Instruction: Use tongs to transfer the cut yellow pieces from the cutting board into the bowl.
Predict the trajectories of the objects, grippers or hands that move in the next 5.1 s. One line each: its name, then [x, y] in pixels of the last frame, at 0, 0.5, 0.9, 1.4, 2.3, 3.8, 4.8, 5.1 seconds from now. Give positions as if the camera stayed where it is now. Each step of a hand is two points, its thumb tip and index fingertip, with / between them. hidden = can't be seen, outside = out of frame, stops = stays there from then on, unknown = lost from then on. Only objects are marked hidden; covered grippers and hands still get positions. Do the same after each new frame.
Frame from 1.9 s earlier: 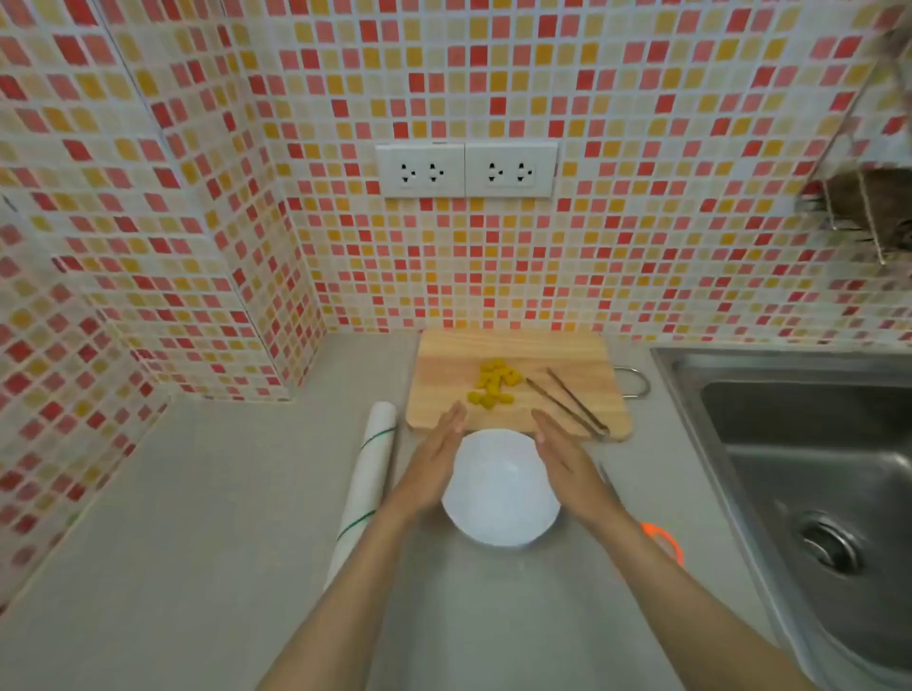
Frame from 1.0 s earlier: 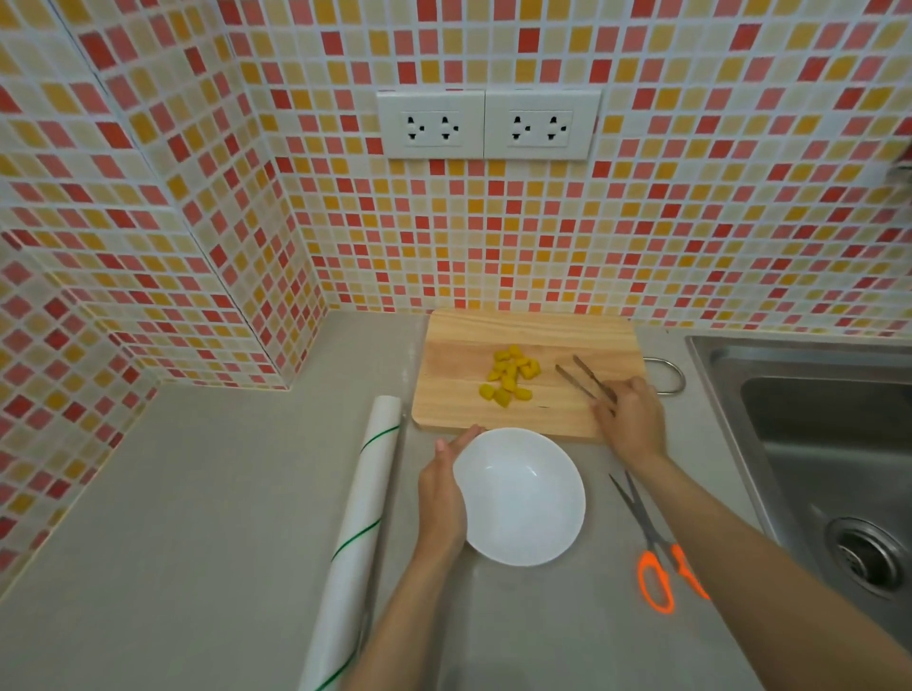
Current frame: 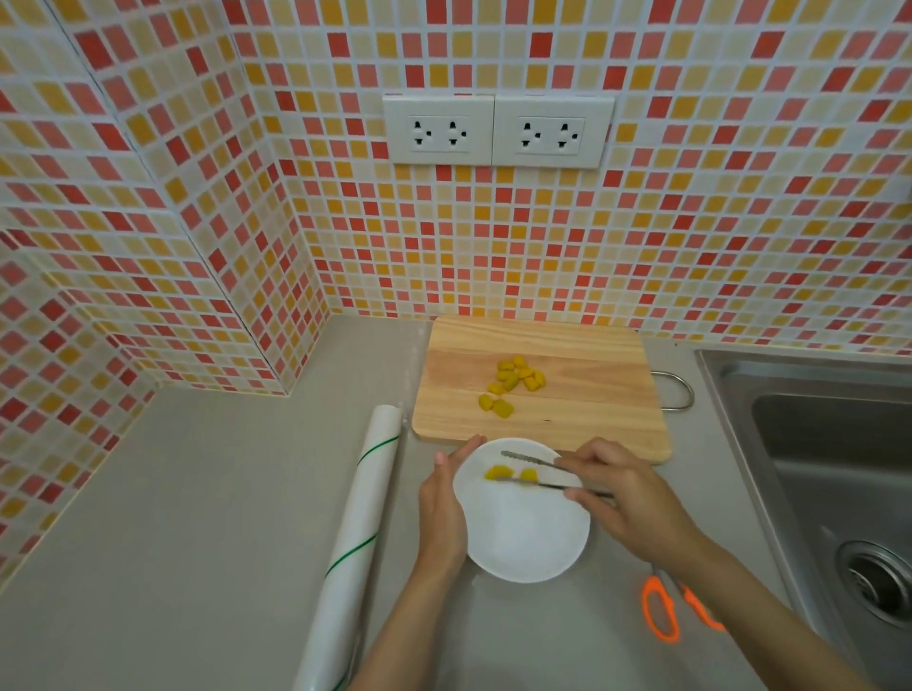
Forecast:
metal tongs: [551, 476] [528, 407] [531, 413] [575, 410] [560, 481] [543, 514] [530, 387] [545, 428]
pair of cut yellow pieces: [499, 473] [481, 538] stops
pair of cut yellow pieces: [494, 405] [494, 405] [502, 403] [507, 519] stops
pair of cut yellow pieces: hidden hidden hidden [530, 381] [525, 473] [544, 545] stops
square yellow piece: hidden hidden hidden hidden hidden hidden [507, 375] [518, 412]
right hand: [567, 487]/[550, 454] [532, 421]/[531, 395] [541, 422]/[532, 407] [582, 428]/[581, 397] [576, 496]/[560, 463] [559, 497]/[593, 530] [539, 390]/[537, 390] [565, 442]/[546, 426]

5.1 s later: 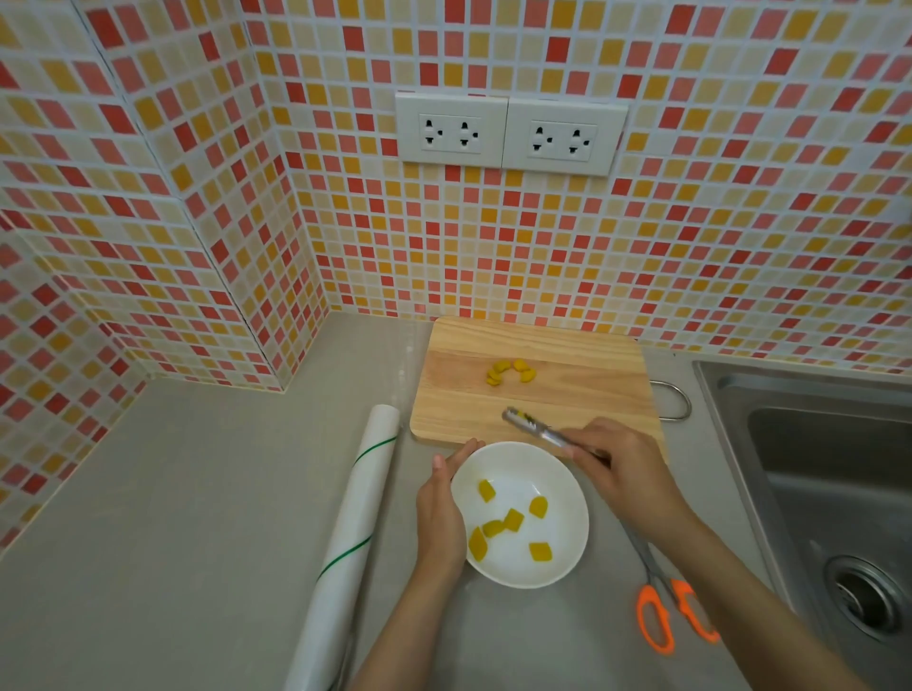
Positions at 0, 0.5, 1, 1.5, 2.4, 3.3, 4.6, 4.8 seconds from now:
metal tongs: [547, 433] [575, 403] [547, 382] [559, 464] [526, 387] [570, 407] [577, 441] [598, 417]
square yellow piece: [519, 416] [512, 567] stops
pair of cut yellow pieces: [523, 370] [523, 370] [526, 370] [509, 467] [518, 486] stops
small cut yellow pieces: [493, 378] [493, 378] [493, 378] [493, 378] [497, 375] [514, 503] stops
right hand: [566, 448]/[547, 432] [583, 420]/[580, 410] [555, 387]/[551, 389] [566, 477]/[555, 451] [532, 392]/[523, 389] [575, 419]/[575, 411] [587, 455]/[585, 426] [602, 429]/[612, 416]

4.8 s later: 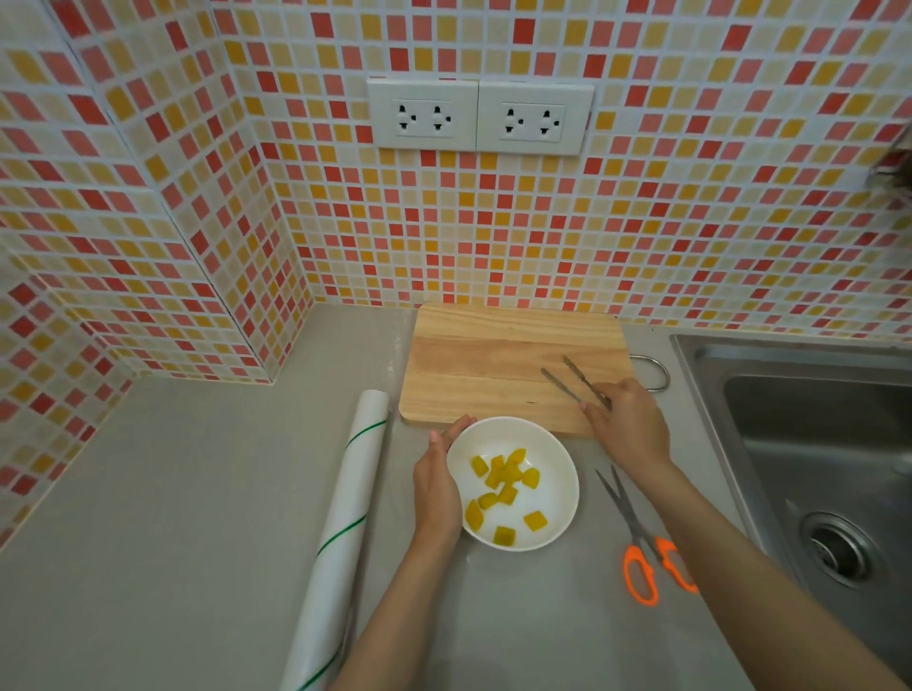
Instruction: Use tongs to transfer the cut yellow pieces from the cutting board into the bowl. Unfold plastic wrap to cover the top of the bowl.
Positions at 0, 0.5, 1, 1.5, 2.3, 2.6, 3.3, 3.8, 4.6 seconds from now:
metal tongs: [579, 388] [626, 445] stops
white plastic wrap roll with green stripes: [339, 540] [347, 545] [356, 489] [417, 451] [422, 449] [419, 453] [410, 483] [407, 481] [428, 436]
clear plastic wrap sheet: hidden hidden hidden hidden hidden [440, 416] [439, 426] [452, 346] [473, 351]
left hand: [433, 430]/[474, 420] [360, 462]/[338, 434] [321, 454]/[358, 445] [391, 435]/[418, 418] [412, 435]/[426, 408] [408, 436]/[425, 408] [395, 445]/[438, 437] [396, 442]/[435, 430] [437, 400]/[437, 376]
right hand: [584, 402]/[593, 390] [534, 408]/[568, 350] [371, 488]/[384, 447] [439, 465]/[438, 470] [441, 428]/[438, 432] [455, 425]/[449, 438] [456, 363]/[443, 372] [464, 307]/[463, 319] [533, 299]/[537, 283]

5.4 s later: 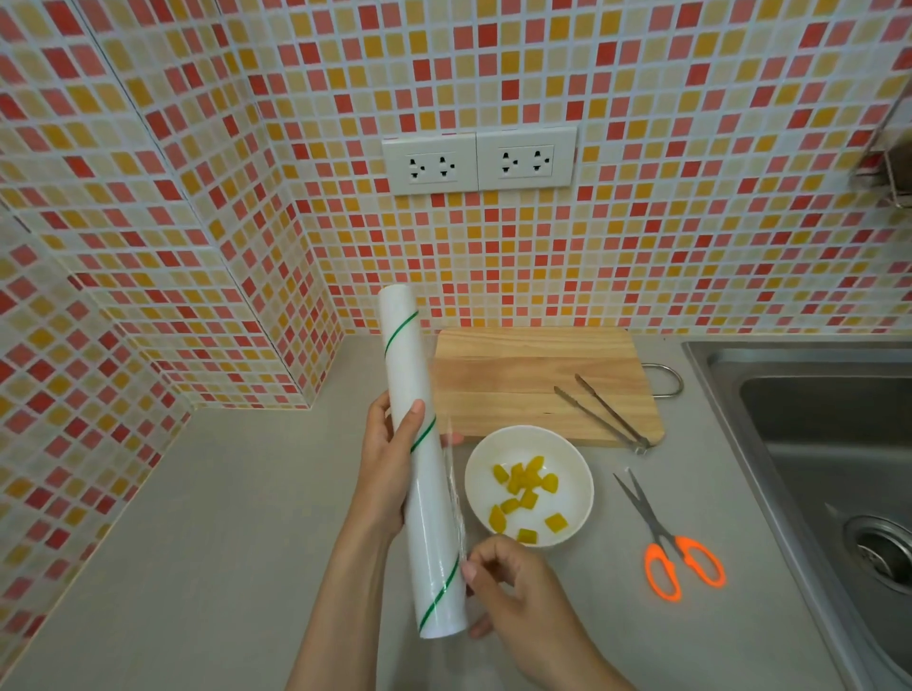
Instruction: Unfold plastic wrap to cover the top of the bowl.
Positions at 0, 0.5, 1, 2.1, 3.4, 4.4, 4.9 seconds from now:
white plastic wrap roll with green stripes: [423, 459] [413, 471] [429, 479] [429, 481] [431, 477] [459, 518] [429, 502]
clear plastic wrap sheet: [455, 477] [448, 518] [465, 519] [464, 486] [490, 414] [539, 489] [524, 495]
left hand: [423, 401]/[414, 390] [414, 404]/[412, 397] [438, 424]/[445, 403] [445, 447]/[456, 422] [455, 437]/[458, 429] [488, 463]/[485, 455] [450, 426]/[452, 429]
right hand: [464, 565]/[468, 580] [467, 561]/[470, 571] [451, 414]/[452, 424] [464, 384]/[469, 391] [536, 330]/[523, 342] [623, 394]/[615, 402] [633, 413]/[623, 419]

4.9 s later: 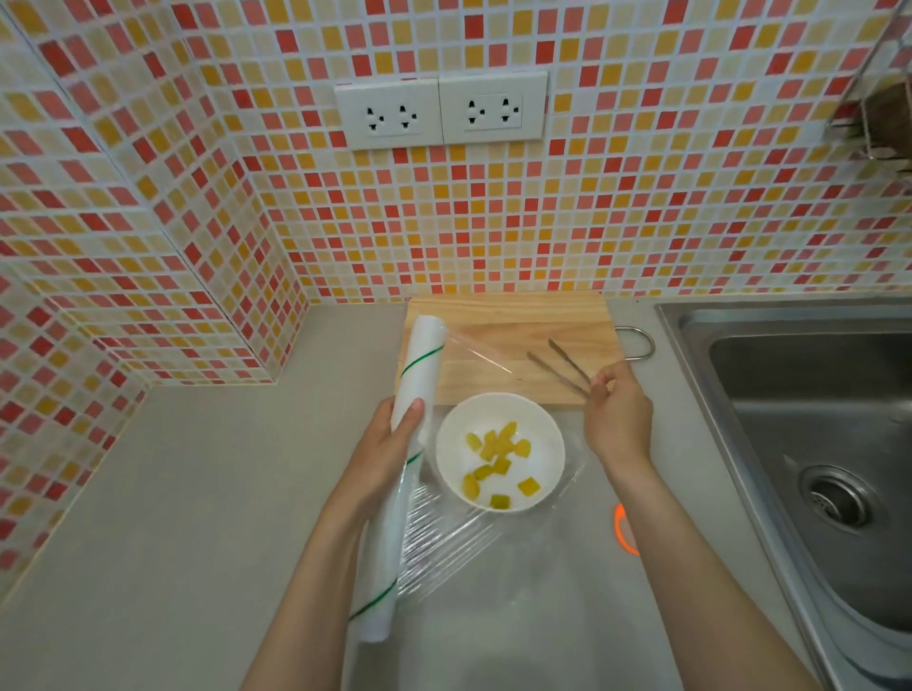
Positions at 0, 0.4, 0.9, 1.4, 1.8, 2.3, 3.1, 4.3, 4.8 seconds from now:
white plastic wrap roll with green stripes: [399, 474] [402, 478] [410, 492] [422, 496] [420, 495] [418, 497] [423, 496] [393, 488] [389, 487]
clear plastic wrap sheet: [496, 463] [497, 492] [498, 480] [491, 478] [491, 489] [493, 504] [479, 505] [468, 512] [481, 520]
left hand: [418, 397]/[421, 400] [427, 406]/[415, 411] [430, 416]/[416, 425] [435, 417]/[414, 428] [433, 417]/[413, 426] [435, 418]/[415, 424] [430, 419]/[412, 427] [417, 432]/[379, 417] [390, 417]/[388, 405]
right hand: [604, 377]/[594, 384] [609, 398]/[599, 397] [593, 429]/[579, 426] [543, 431]/[539, 430] [542, 435]/[540, 426] [555, 427]/[554, 434] [576, 432]/[572, 414] [519, 507]/[503, 378] [528, 501]/[531, 367]

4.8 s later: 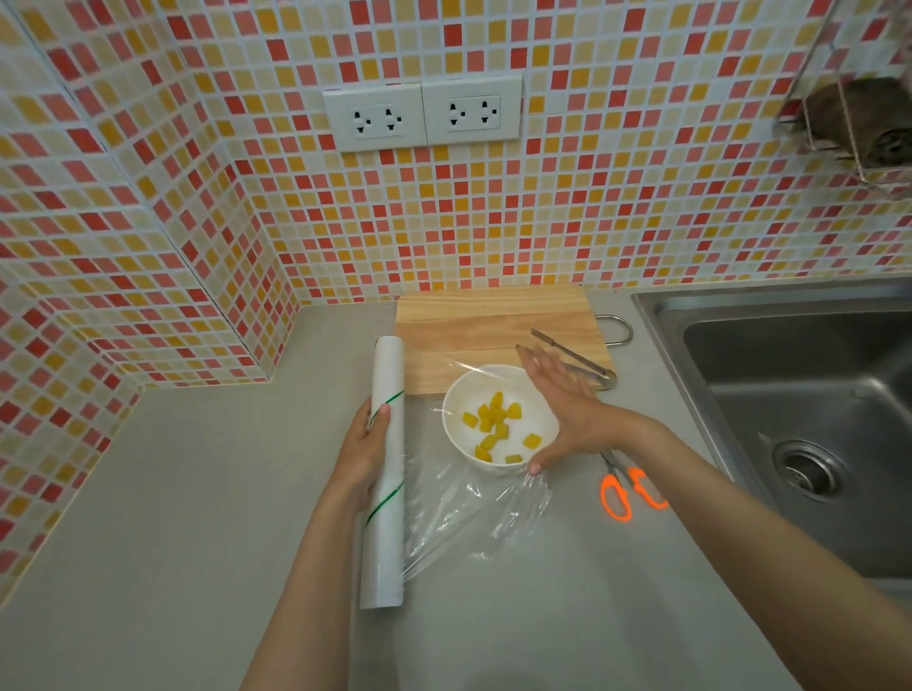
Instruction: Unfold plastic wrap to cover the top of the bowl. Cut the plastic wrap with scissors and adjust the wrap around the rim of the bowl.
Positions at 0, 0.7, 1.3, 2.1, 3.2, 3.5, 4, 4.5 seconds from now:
white plastic wrap roll with green stripes: [386, 472] [391, 473] [393, 471] [394, 479] [379, 488] [376, 494] [365, 504] [348, 520]
orange-handled scissors: [617, 469] [622, 476] [484, 635] [442, 533] [404, 447] [398, 422] [394, 388] [414, 343]
left hand: [385, 404]/[383, 394] [388, 406]/[383, 400] [388, 407]/[389, 405] [387, 412]/[395, 406] [373, 417]/[392, 419] [367, 422]/[387, 419] [358, 429]/[366, 418] [337, 462]/[321, 429]
right hand: [520, 472]/[518, 349] [631, 483]/[633, 481] [460, 656]/[476, 643] [405, 533]/[443, 549] [371, 425]/[402, 461] [368, 402]/[396, 435] [368, 359]/[393, 397] [395, 332]/[405, 362]

